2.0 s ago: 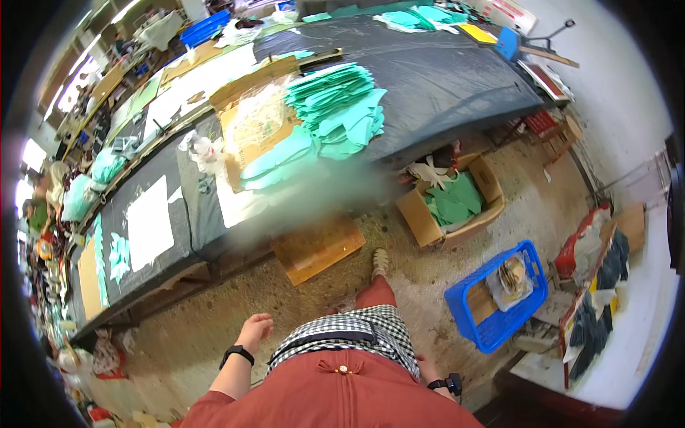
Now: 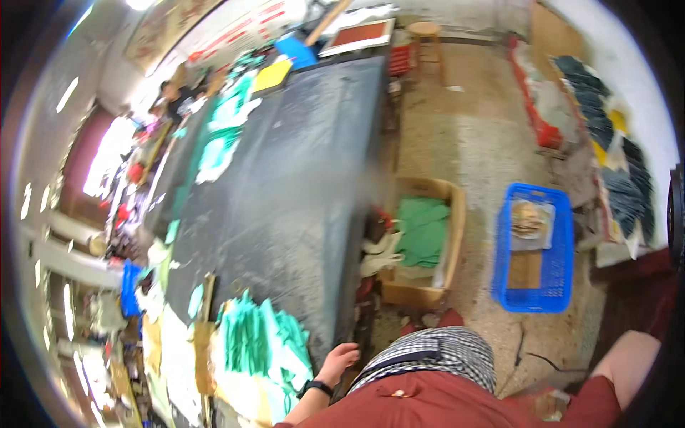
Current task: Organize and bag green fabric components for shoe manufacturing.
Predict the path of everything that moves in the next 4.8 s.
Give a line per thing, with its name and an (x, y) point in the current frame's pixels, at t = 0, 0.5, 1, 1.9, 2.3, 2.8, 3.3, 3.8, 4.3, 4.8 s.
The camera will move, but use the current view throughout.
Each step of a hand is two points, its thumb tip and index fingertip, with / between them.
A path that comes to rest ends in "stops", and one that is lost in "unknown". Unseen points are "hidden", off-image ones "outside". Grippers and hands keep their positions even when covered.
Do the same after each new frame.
left hand: (356, 354)/(356, 348) (346, 374)/(347, 371) (356, 387)/(356, 384) (434, 421)/(433, 419) outside outside outside outside outside outside
right hand: outside (388, 333)/(385, 307) (373, 303)/(371, 282) (268, 286)/(251, 270) outside outside outside outside outside outside

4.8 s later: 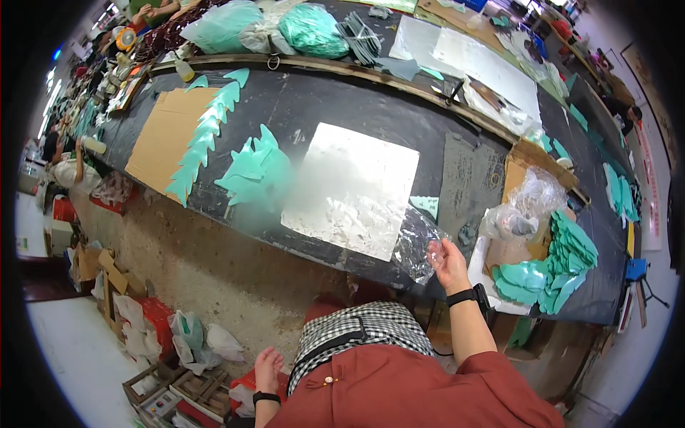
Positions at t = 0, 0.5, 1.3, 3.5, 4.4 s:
clear plastic bag: (417, 246) (393, 264) (385, 346) (537, 405) (561, 384)
left hand: (274, 353)/(272, 348) (258, 303)/(258, 298) (368, 326)/(382, 320) (536, 403)/(543, 397) (562, 380)/(567, 372)
right hand: (446, 239)/(442, 242) (414, 271)/(414, 269) (430, 368)/(430, 362) (540, 407)/(540, 400) (566, 379)/(565, 378)

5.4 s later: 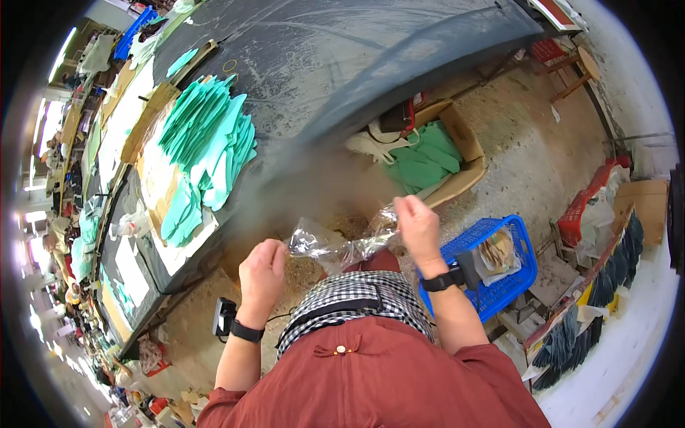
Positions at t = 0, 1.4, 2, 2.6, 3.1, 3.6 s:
clear plastic bag: (340, 244) (324, 211) (346, 49) (307, 42) (284, 84) (278, 94)
left hand: (285, 248)/(282, 250) (339, 259)/(336, 241) (229, 232)/(230, 221) (202, 229)/(206, 225) (213, 208)/(217, 205) (227, 220)/(230, 217)
right hand: (396, 202)/(399, 212) (359, 214)/(355, 211) (403, 70)/(416, 31) (334, 84)/(337, 84) (335, 111)/(346, 98) (320, 125)/(323, 127)

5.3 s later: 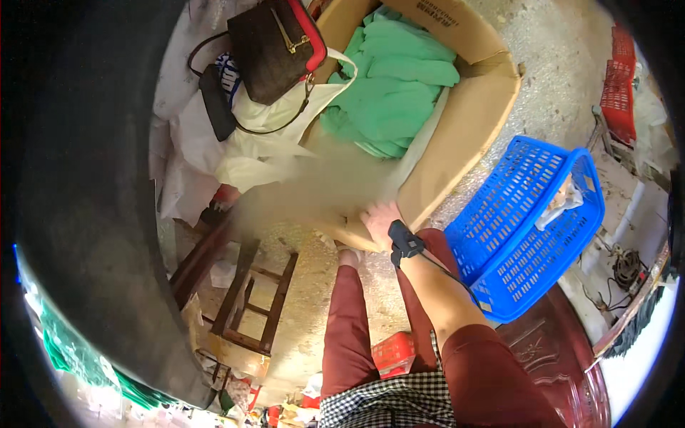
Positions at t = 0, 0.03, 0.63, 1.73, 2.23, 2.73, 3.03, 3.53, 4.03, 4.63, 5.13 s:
translucent white bag with red print: (415, 153) (415, 153) (401, 139) (358, 182) (364, 168) (434, 51) (431, 57) (413, 105) (411, 75) (426, 69) (425, 71)
left hand: outside outside outside (313, 427)/(313, 423) (319, 426)/(320, 420) outside/(335, 425) outside/(341, 425) outside/(352, 427) outside/(326, 424) outside/(328, 421) (328, 427)/(331, 419)
right hand: (375, 219)/(370, 215) (371, 218)/(368, 214) (444, 125)/(446, 119) (384, 176)/(381, 172) (400, 137)/(398, 143) (498, 35)/(495, 34) (503, 54)/(497, 55) (452, 139)/(450, 140) (473, 90)/(468, 94) (486, 74)/(491, 64) (399, 127)/(393, 102)

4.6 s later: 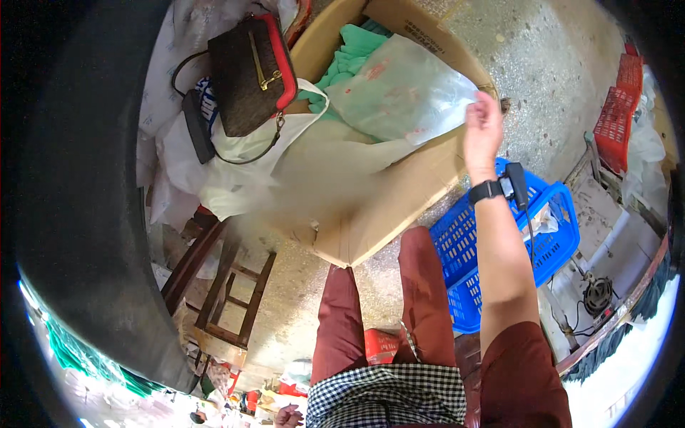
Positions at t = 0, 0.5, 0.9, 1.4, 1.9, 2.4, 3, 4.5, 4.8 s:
brown handbag with red trim: (252, 75) (252, 75) (252, 75) (252, 75) (252, 75) (252, 75) (252, 75) (239, 66) (212, 80)
cream plastic carrier bag: (244, 169) (244, 169) (244, 169) (244, 169) (244, 169) (238, 176) (234, 170) (232, 163) (207, 152)
left hand: (296, 416)/(296, 410) (296, 415)/(300, 409) (292, 414)/(295, 408) (295, 415)/(296, 408) (295, 411)/(294, 403) (292, 412)/(292, 402) (290, 389)/(290, 376) (290, 380)/(286, 369) (284, 377)/(285, 367)
right hand: (467, 106)/(475, 95) (374, 150)/(369, 125) (353, 213)/(353, 210) (339, 216)/(341, 211) (311, 161)/(316, 147) (263, 133)/(260, 131) (255, 145)/(259, 134) (238, 127)/(270, 94) (205, 147)/(235, 109)

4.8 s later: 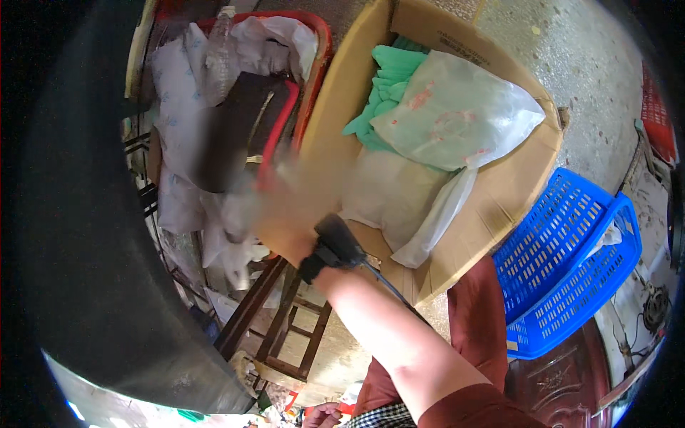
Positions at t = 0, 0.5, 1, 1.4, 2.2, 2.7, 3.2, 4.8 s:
clear plastic bag: hidden hidden hidden hidden (130, 360) (130, 388) (349, 408) (448, 185)
cream plastic carrier bag: (255, 209) (264, 195) stops
left hand: (337, 416)/(340, 408) (339, 414)/(341, 406) (345, 412)/(346, 406) (353, 417)/(355, 413) outside outside outside (372, 420)/(376, 410)
right hand: (252, 202)/(277, 160) (362, 246)/(359, 226) (410, 251)/(414, 238) (444, 154)/(456, 132) (550, 293)/(550, 274) outside/(388, 408) (420, 421)/(421, 394) (431, 215)/(422, 195)

